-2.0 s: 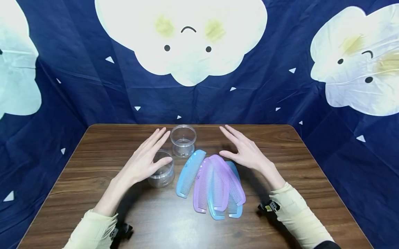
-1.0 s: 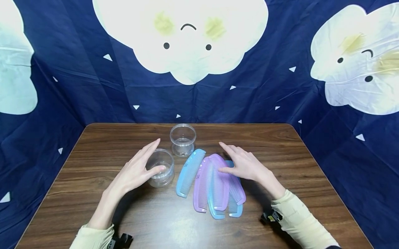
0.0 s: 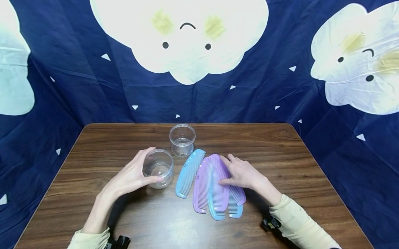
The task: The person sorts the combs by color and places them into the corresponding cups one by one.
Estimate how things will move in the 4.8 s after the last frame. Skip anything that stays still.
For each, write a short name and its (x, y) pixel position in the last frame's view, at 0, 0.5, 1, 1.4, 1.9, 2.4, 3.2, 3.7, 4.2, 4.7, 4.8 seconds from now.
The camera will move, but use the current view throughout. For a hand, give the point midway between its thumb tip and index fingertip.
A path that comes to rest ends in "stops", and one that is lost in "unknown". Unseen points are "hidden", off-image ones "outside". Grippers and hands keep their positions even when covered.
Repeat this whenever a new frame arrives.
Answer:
purple plastic comb: (231, 179) (232, 179) (232, 179) (227, 172) (225, 161) (220, 148) (205, 132) (189, 129) (175, 131) (165, 138) (164, 139)
right hand: (215, 171) (216, 170) (217, 169) (217, 162) (216, 151) (212, 138) (198, 123) (182, 121) (167, 122) (157, 129) (156, 131)

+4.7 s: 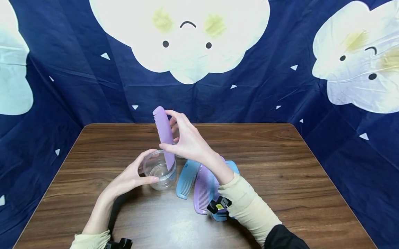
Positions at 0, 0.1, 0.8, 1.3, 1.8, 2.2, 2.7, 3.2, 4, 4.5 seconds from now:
purple plastic comb: (165, 137) (164, 139) (159, 148) (156, 153) (150, 159) stops
right hand: (157, 128) (156, 130) (150, 143) (147, 150) (148, 155) (152, 154) (164, 150) (186, 148) (204, 154) (207, 160)

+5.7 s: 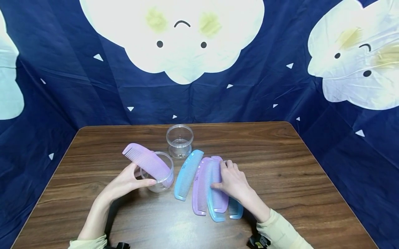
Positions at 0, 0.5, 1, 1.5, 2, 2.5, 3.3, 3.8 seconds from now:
purple plastic comb: (219, 184) (221, 184) (224, 183) (226, 179) (228, 172) (225, 161) (211, 136) (194, 127)
right hand: (211, 174) (213, 174) (216, 174) (218, 173) (222, 170) (221, 155) (204, 135) (188, 129)

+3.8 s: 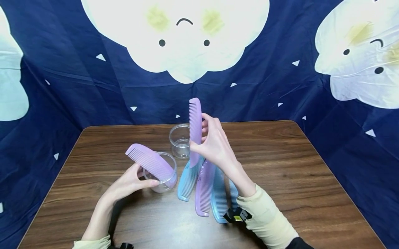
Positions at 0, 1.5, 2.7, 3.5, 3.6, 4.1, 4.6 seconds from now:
purple plastic comb: (196, 132) (162, 143) (158, 153) (151, 160) stops
right hand: (191, 129) (156, 140) (154, 154) (153, 156) (153, 156) (165, 153) (175, 154)

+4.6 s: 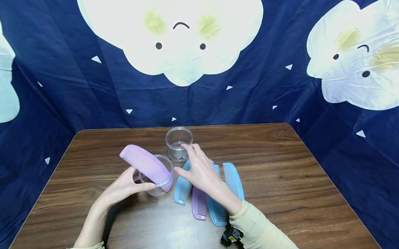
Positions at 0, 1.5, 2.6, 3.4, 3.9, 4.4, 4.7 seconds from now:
right hand: (172, 156) (189, 178) (195, 188) (197, 191) (198, 191) (197, 191) (195, 184)

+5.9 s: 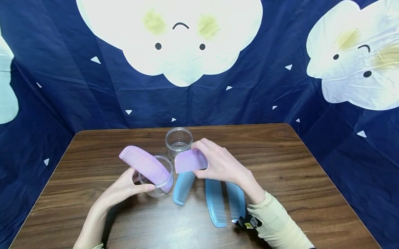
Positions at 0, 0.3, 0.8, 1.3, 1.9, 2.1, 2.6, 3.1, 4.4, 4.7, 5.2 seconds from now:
purple plastic comb: (193, 161) (191, 154) (185, 142) (175, 137) (159, 141) (155, 144) (151, 152) (150, 160) stops
right hand: (188, 162) (184, 156) (180, 144) (169, 140) (152, 145) (148, 148) (145, 155) (145, 159) (162, 156) (170, 154) (183, 153)

